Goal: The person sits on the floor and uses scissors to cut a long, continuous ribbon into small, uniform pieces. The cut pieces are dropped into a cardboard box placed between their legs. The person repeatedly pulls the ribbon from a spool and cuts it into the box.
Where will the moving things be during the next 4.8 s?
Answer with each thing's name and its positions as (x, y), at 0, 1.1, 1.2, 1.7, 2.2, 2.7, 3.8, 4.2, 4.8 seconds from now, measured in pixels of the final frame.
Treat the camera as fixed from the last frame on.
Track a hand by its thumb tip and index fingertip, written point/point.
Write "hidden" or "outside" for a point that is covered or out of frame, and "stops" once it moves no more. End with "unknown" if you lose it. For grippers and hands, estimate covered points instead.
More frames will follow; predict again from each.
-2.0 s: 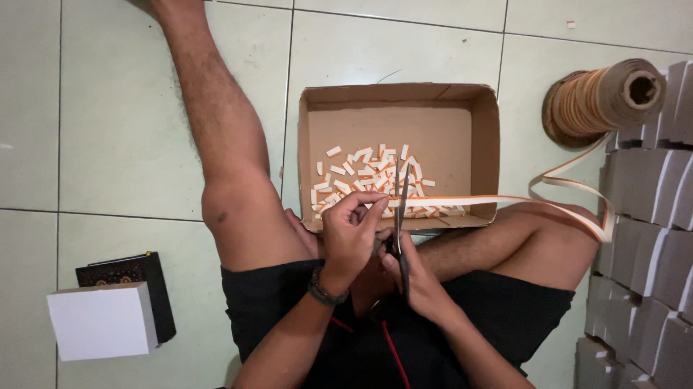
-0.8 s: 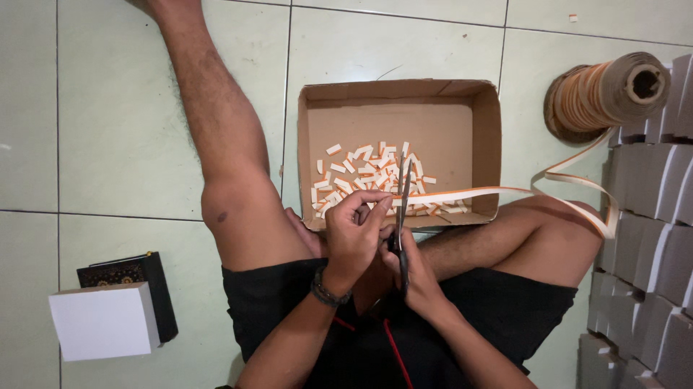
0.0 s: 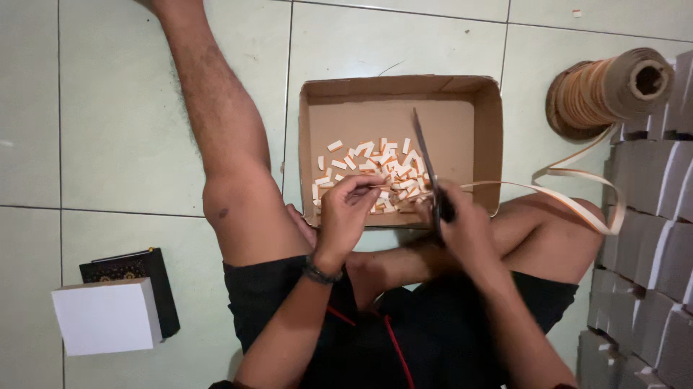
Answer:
black-handled scissors: (434, 184) (465, 176) (466, 177) (449, 174) (441, 177) (439, 179) (429, 179) (416, 256) (397, 219)
long white and orange ribbon: (520, 185) (533, 191) (533, 192) (528, 187) (529, 193) (529, 193) (527, 189) (494, 159) (494, 162)
left hand: (380, 190)/(382, 180) (395, 192)/(386, 175) (395, 192)/(388, 176) (397, 191)/(399, 187) (405, 197)/(406, 191) (399, 197)/(406, 190) (397, 206)/(399, 202) (377, 191)/(379, 188) (380, 198)/(381, 192)
right hand: (420, 212)/(429, 187) (426, 186)/(455, 167) (426, 188)/(455, 169) (412, 199)/(432, 174) (407, 200)/(424, 177) (405, 203)/(423, 179) (407, 207)/(425, 188) (416, 298)/(396, 280) (387, 249)/(379, 231)

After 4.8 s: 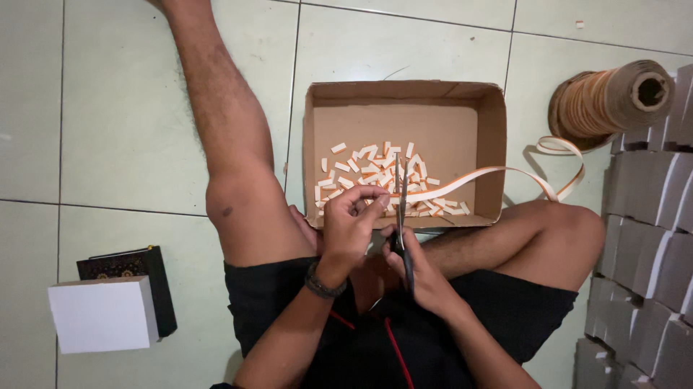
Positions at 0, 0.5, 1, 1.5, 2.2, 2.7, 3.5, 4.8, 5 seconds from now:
black-handled scissors: (401, 221) (402, 220) (402, 220) (402, 218) (434, 149) (402, 149) (448, 139) (529, 117) (499, 94)
long white and orange ribbon: (500, 168) (502, 167) (502, 166) (501, 158) (502, 161) (508, 165) (528, 184) (566, 122) (556, 132)
left hand: (386, 200)/(387, 194) (387, 202)/(387, 196) (389, 202)/(391, 195) (388, 204)/(391, 198) (381, 196)/(365, 159) (376, 195)/(377, 188) (369, 192)/(368, 183) (400, 165)/(405, 156) (409, 143)/(402, 129)
right hand: (390, 252)/(382, 234) (390, 252)/(385, 230) (391, 250)/(383, 233) (390, 245)/(383, 232) (437, 179)/(441, 151) (422, 174)/(419, 143) (439, 168)/(446, 140) (494, 146)/(515, 115) (483, 135)/(501, 100)

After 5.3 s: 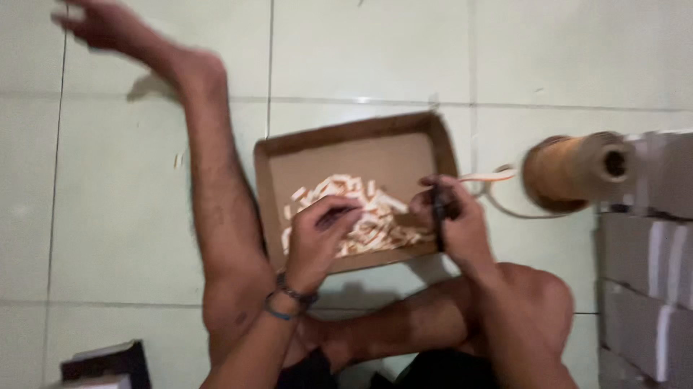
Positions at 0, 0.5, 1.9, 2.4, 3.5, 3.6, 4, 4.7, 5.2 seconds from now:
black-handled scissors: (436, 189) (425, 189) (436, 199) (427, 205) (375, 231) (367, 231) (367, 221) stops
long white and orange ribbon: (485, 177) (477, 158) (469, 160) (471, 159) (415, 151) (407, 141) (412, 138) stops
left hand: (363, 213)/(360, 203) (380, 203)/(375, 190) (385, 212)/(388, 206) (390, 214)/(392, 206) (318, 173)/(318, 169) (306, 171)/(306, 168) (338, 192)/(342, 192) (345, 199)/(346, 193) (340, 197)/(342, 191)
right hand: (414, 211)/(426, 180) (400, 218)/(411, 186) (399, 222)/(414, 194) (397, 229)/(408, 201) (373, 266)/(370, 258) (364, 265)/(364, 260) (357, 258)/(357, 249) (358, 260)/(353, 239) (358, 259)/(360, 241)

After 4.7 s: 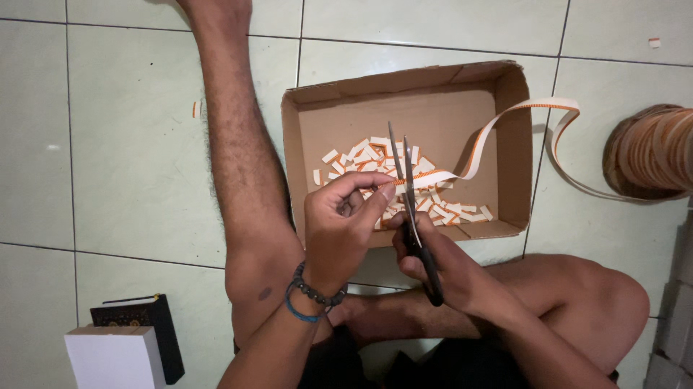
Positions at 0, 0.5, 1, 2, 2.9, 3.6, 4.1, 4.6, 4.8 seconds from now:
black-handled scissors: (410, 209) (404, 204) (407, 199) (429, 140) (478, 156) (498, 155) (487, 158) (495, 164) (488, 168)
long white and orange ribbon: (494, 121) (493, 122) (495, 119) (516, 117) (473, 212) (493, 214) (479, 214) (532, 157) (525, 157)
left hand: (390, 191)/(391, 182) (382, 187)/(385, 179) (390, 191)/(393, 182) (386, 187)/(390, 169) (376, 174)/(377, 152) (397, 191)/(406, 193) (405, 199)/(414, 198) (421, 204)/(428, 197) (413, 199)/(403, 167)
right hand: (395, 258)/(388, 230) (395, 256)/(395, 231) (393, 257)/(389, 230) (440, 173)/(440, 141) (458, 199)/(456, 179) (478, 199)/(469, 176) (463, 198)/(461, 165) (435, 204)/(459, 172) (442, 203)/(463, 175)

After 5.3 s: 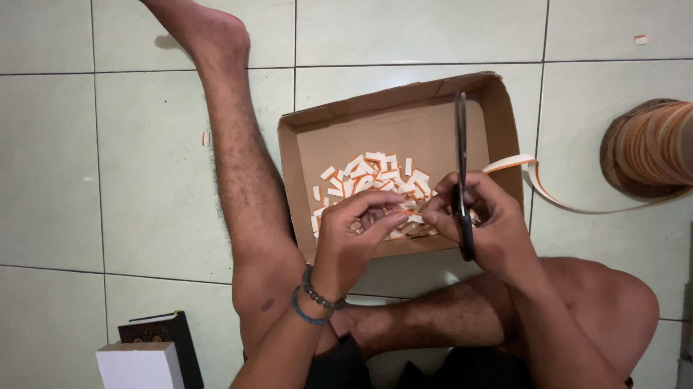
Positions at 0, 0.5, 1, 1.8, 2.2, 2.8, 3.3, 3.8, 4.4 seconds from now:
black-handled scissors: (461, 182) (465, 190) (472, 193) (477, 193) (478, 194) (478, 197) (475, 199) (474, 195) (670, 185)
long white and orange ribbon: (504, 163) (500, 159) (510, 155) (521, 153) (522, 154) (524, 158) (517, 155) (518, 157) (513, 226)
left hand: (404, 215)/(405, 199) (415, 221)/(408, 208) (407, 218)/(409, 207) (409, 221)/(414, 211) (409, 221)/(408, 215) (414, 224)/(413, 211) (410, 222)/(415, 215) (408, 221)/(413, 216) (393, 264)/(397, 259)
right hand: (426, 217)/(439, 188) (417, 227)/(433, 203) (417, 225)/(434, 202) (423, 221)/(439, 193) (420, 226)/(437, 197) (421, 228)/(439, 200) (422, 230)/(437, 204) (420, 229)/(434, 196) (655, 218)/(602, 172)

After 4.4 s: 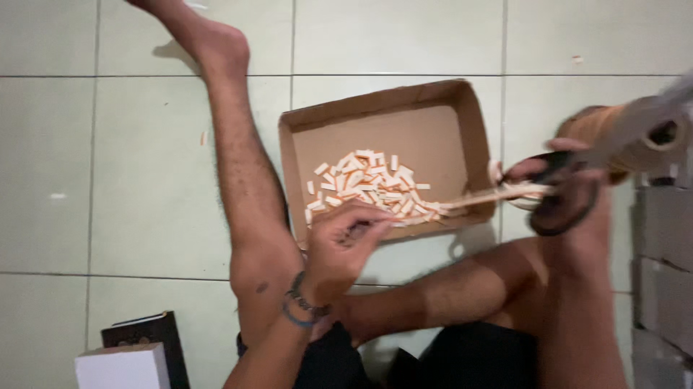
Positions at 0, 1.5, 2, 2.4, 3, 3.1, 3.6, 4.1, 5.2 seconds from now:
black-handled scissors: (601, 151) (392, 264) (391, 258) (390, 257) (394, 256) (394, 253) (406, 186) (425, 186) (426, 203)
long white and orange ribbon: (487, 196) (457, 171) (453, 170) (452, 170) (455, 160) (455, 160) (463, 154) (453, 165) (438, 258)
left hand: (391, 223)/(395, 219) (369, 242)/(371, 237) (376, 245)/(378, 241) (375, 244)/(377, 240) (381, 244)/(384, 239) (380, 243)/(383, 238) (367, 229)/(359, 206) (359, 225)/(358, 221) (366, 216)/(368, 206)
right hand: (591, 174)/(553, 149) (383, 301)/(373, 277) (380, 297)/(373, 273) (381, 293)/(376, 274) (382, 286)/(377, 275) (382, 287)/(379, 276) (413, 210)/(411, 190) (414, 223)/(415, 197) (417, 234)/(410, 232)

